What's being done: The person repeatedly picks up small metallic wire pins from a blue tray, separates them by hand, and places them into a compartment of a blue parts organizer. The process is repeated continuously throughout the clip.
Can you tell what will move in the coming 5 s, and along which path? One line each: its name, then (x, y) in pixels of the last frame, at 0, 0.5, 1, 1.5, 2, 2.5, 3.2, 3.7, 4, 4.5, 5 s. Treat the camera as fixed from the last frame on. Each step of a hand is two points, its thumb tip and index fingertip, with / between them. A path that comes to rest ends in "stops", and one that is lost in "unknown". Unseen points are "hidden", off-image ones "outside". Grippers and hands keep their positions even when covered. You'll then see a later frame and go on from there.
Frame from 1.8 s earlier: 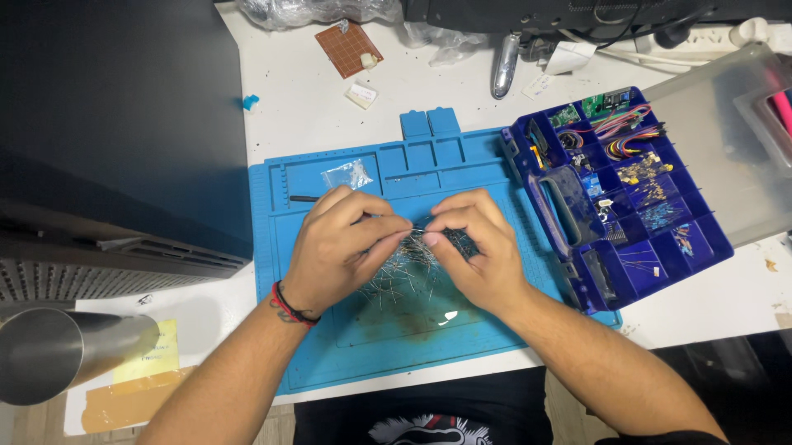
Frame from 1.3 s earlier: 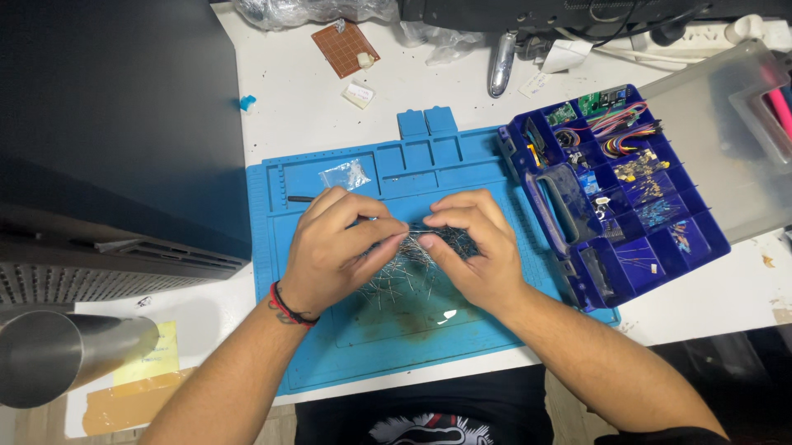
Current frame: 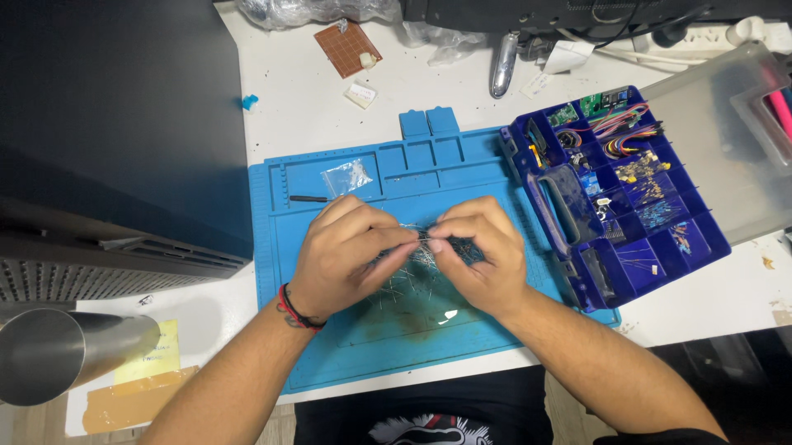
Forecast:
small component with thin wire leads: hidden hidden hidden hidden hidden hidden (421, 234) (423, 240) (423, 240) (424, 247) (426, 251)
left hand: (411, 240)/(417, 238) (407, 234)/(410, 236) (417, 240)/(410, 240) (414, 237)/(408, 238) (397, 224)/(390, 233) (408, 245)/(410, 225) (413, 238)/(420, 236) (417, 244)/(424, 240) (416, 243)/(421, 241) (417, 247)/(421, 246) (418, 252)/(423, 249)
right hand: (432, 236)/(432, 234) (454, 232)/(451, 233) (745, 150)/(731, 172) (693, 154)/(716, 124) (415, 263)/(408, 235) (419, 237)/(413, 232) (424, 235)/(426, 232) (429, 238)/(430, 238) (429, 238)/(430, 236) (433, 243)/(439, 246) (428, 251)/(435, 244)

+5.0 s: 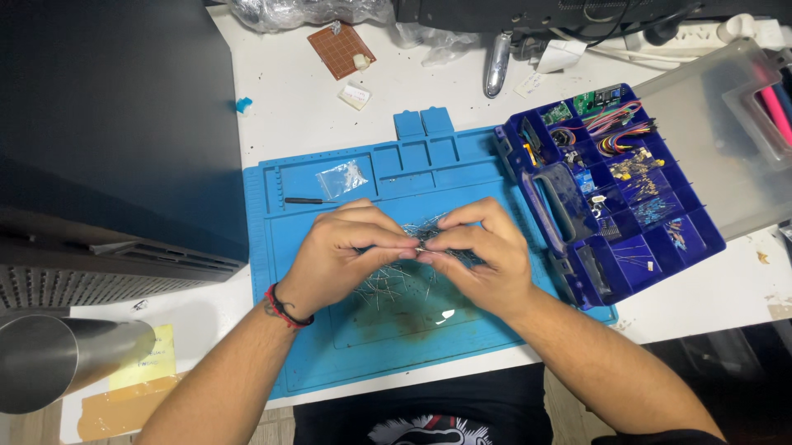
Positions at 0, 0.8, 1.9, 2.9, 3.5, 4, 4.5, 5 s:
small component with thin wire leads: hidden hidden hidden hidden (409, 228) (411, 230) (411, 233) (459, 237)
left hand: (413, 251)/(418, 247) (410, 245)/(410, 246) (371, 216)/(385, 209) (361, 214)/(376, 217) (403, 251)/(414, 217) (405, 238)/(409, 234) stops
right hand: (423, 250)/(430, 242) (430, 246)/(432, 244) (662, 214)/(646, 208) (425, 257)/(428, 220) (418, 233)/(416, 227) (418, 232)/(418, 227) (411, 237)/(413, 231) (478, 237)/(488, 235)

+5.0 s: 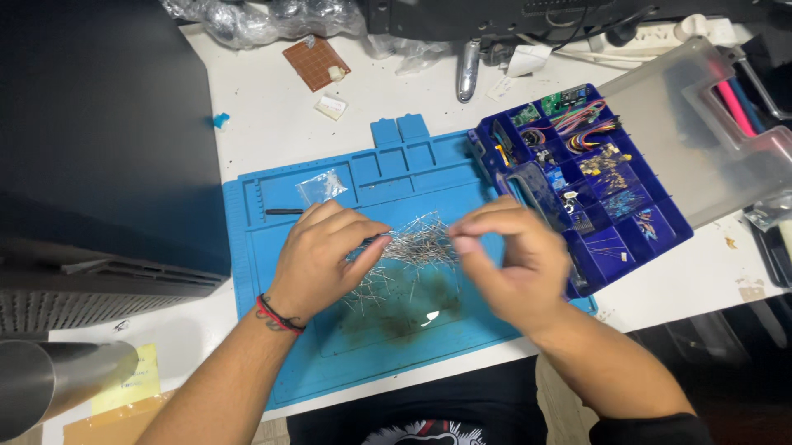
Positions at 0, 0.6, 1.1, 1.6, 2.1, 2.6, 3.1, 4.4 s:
left hand: (386, 236)/(389, 232) (392, 239)/(392, 236) (369, 232)/(381, 223) (337, 224)/(362, 213) (381, 245)/(392, 239) (377, 237)/(381, 237) (385, 242)/(398, 240) (392, 256)/(398, 254)
right hand: (454, 236)/(463, 233) (622, 158)/(637, 137) (523, 214)/(539, 174) (404, 267)/(404, 249) (400, 243)/(400, 239) (400, 244)/(401, 234) (396, 257)/(403, 241) (405, 253)/(409, 246)

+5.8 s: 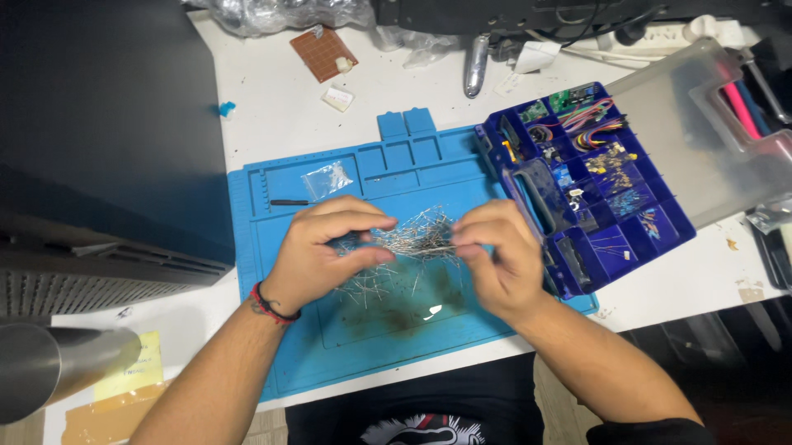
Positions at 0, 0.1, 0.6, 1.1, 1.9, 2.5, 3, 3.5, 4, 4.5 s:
small component with thin wire leads: (436, 250) (492, 240) (623, 156) hidden hidden hidden hidden hidden hidden hidden
small component with thin wire leads: hidden hidden hidden hidden hidden (390, 228) (394, 230) (401, 225) (402, 232) (398, 242)
left hand: (396, 255)/(392, 228) (388, 237)/(387, 223) (406, 259)/(398, 248) (391, 246)/(386, 240) (388, 253)/(387, 238) (372, 226)/(376, 225) (388, 238)/(395, 225) (398, 252)/(399, 224) (397, 240)/(402, 234) (388, 240)/(399, 240)
right hand: (460, 242)/(452, 239) (524, 244)/(512, 240) (648, 151)/(644, 147) (472, 232)/(475, 199) (401, 238)/(399, 237) (406, 228)/(404, 226) (405, 230)/(405, 227) (412, 224)/(404, 223) (407, 233)/(403, 227) (400, 239)/(401, 239)

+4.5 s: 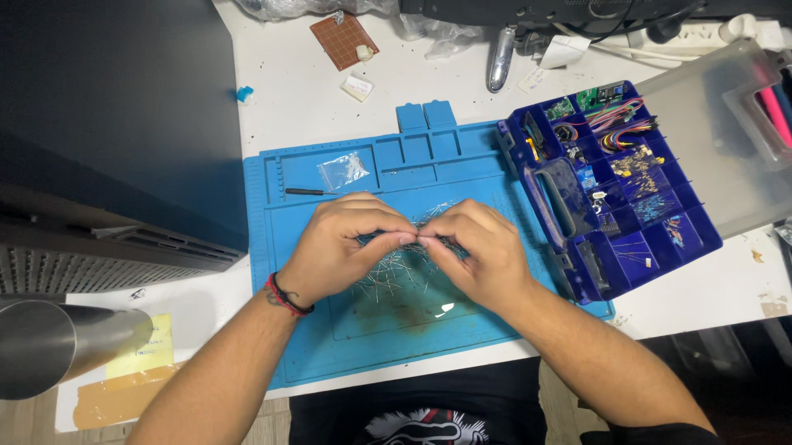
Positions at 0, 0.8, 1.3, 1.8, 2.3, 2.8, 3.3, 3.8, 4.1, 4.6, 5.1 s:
small component with thin wire leads: (417, 236) (421, 241) (423, 245) (425, 247) (432, 236) (432, 242) stops
left hand: (407, 234)/(419, 235) (412, 248)/(422, 246) (415, 247)/(421, 245) (420, 245)/(424, 236) (420, 239)/(432, 233) (413, 239)/(424, 237) (417, 242)/(421, 243) stops
right hand: (419, 234)/(420, 233) (424, 238)/(426, 238) (422, 245)/(433, 244) (415, 252)/(427, 250) (438, 231)/(437, 229) (435, 242)/(447, 246) (437, 248)/(443, 249) (437, 250)/(445, 249) (435, 245)/(438, 243) (438, 244)/(443, 246) (440, 246)/(451, 247)

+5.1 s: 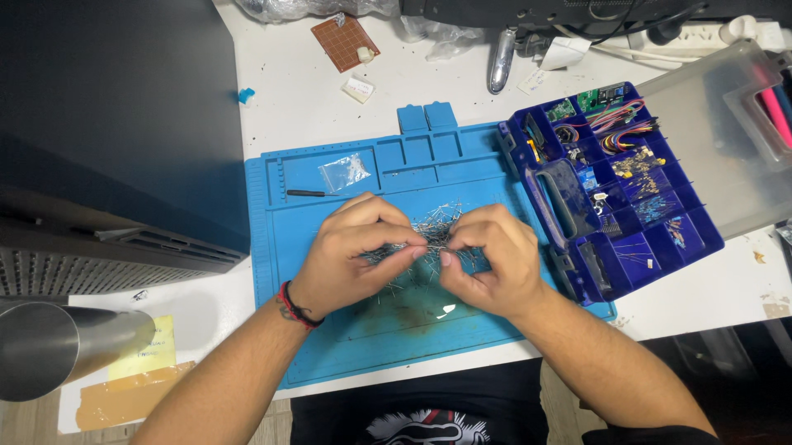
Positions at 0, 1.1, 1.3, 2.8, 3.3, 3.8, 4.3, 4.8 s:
left hand: (421, 246)/(425, 244) (421, 242)/(427, 238) (424, 243)/(428, 234) (402, 229)/(404, 217) (416, 239)/(426, 234) (414, 226)/(418, 225) (422, 238)/(427, 232) (425, 247)/(430, 243)
right hand: (441, 248)/(452, 249) (439, 241)/(440, 239) (453, 239)/(452, 239) (433, 249)/(435, 242) (431, 240)/(424, 237) (434, 237)/(437, 236) (432, 241)/(438, 241) (436, 242)/(443, 245)

